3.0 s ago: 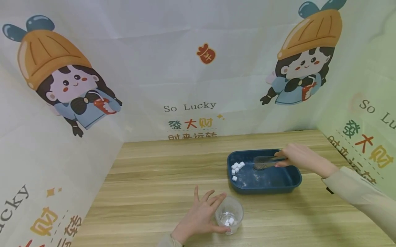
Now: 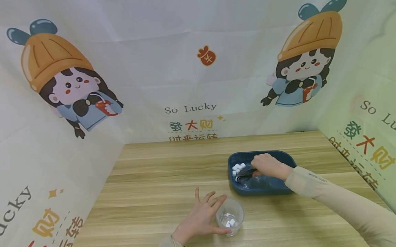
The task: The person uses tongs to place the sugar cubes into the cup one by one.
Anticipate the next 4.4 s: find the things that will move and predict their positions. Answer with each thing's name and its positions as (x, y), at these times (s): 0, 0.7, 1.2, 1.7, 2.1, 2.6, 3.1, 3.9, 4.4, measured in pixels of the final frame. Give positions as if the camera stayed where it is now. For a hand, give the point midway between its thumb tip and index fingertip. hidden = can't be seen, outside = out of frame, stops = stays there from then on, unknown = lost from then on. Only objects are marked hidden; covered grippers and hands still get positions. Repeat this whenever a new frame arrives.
metal tongs: (249, 173) (254, 171) (261, 171) (272, 168) (279, 171) (280, 180) (271, 189) (255, 193) (251, 195)
white sugar cube: (237, 178) (240, 174) (247, 175) (255, 168) (259, 172) (259, 182) (249, 193) (234, 200) (231, 202)
right hand: (246, 171) (251, 167) (258, 168) (269, 167) (276, 168) (279, 176) (270, 183) (254, 188) (250, 189)

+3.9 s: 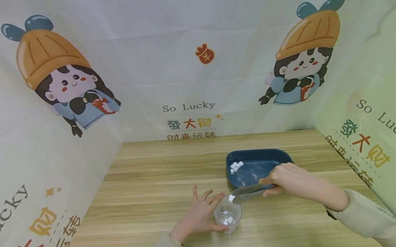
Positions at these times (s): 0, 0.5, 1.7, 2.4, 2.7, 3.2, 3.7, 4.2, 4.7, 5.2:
metal tongs: (252, 191) (248, 193) (250, 194) (256, 189) (260, 184) (261, 176) (263, 164) (264, 159) (258, 158) (253, 160)
white sugar cube: (232, 198) (229, 200) (223, 217) stops
right hand: (252, 186) (248, 186) (249, 188) (255, 184) (257, 178) (259, 171) (260, 162) (259, 158) (255, 158) (251, 159)

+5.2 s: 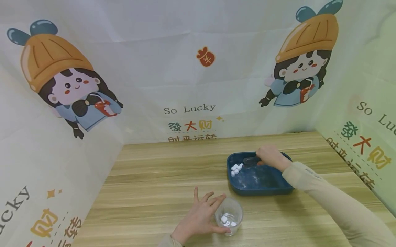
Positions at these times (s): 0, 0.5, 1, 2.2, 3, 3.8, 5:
metal tongs: (254, 161) (251, 161) (250, 162) (269, 170) (274, 180) (257, 194) (249, 199)
white sugar cube: (241, 165) (241, 165) (241, 165) (256, 172) (255, 181) (236, 199) (228, 215)
right hand: (251, 161) (249, 160) (249, 160) (266, 167) (273, 175) (258, 189) (249, 193)

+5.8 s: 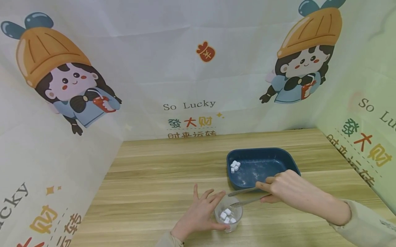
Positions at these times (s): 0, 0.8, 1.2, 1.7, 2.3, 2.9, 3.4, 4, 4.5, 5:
metal tongs: (249, 196) (258, 186) (261, 180) (263, 173) (262, 164) (259, 160) (256, 159) (251, 159) stops
right hand: (250, 191) (256, 181) (260, 174) (261, 171) (259, 163) (257, 161) (254, 158) (248, 159) stops

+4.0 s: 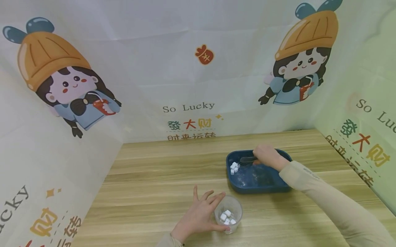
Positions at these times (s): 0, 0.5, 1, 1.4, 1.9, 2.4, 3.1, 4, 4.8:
metal tongs: (250, 161) (249, 162) (248, 162) (251, 162) (257, 163) (266, 166) (278, 174) (275, 188) (256, 197)
white sugar cube: (238, 165) (239, 165) (239, 165) (240, 166) (246, 166) (252, 168) (259, 176) (254, 190) (234, 201)
right hand: (248, 160) (246, 161) (247, 161) (250, 161) (257, 162) (265, 166) (275, 172) (275, 184) (257, 192)

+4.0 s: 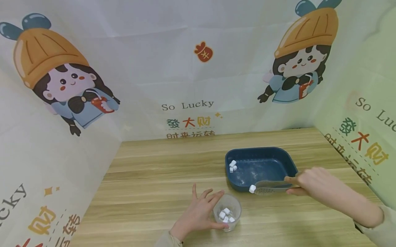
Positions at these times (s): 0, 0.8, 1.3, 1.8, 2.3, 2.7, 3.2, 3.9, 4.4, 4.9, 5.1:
metal tongs: (274, 187) (255, 196) (247, 196) (245, 196) (246, 196) (246, 196) (249, 195) (258, 187) (261, 180) (264, 172) (263, 170)
white sugar cube: (252, 189) (233, 200) (225, 199) (221, 213) stops
right hand: (274, 183) (256, 190) (249, 191) (247, 189) (248, 190) (248, 190) (250, 190) (256, 183) (259, 176) (260, 169) (260, 167)

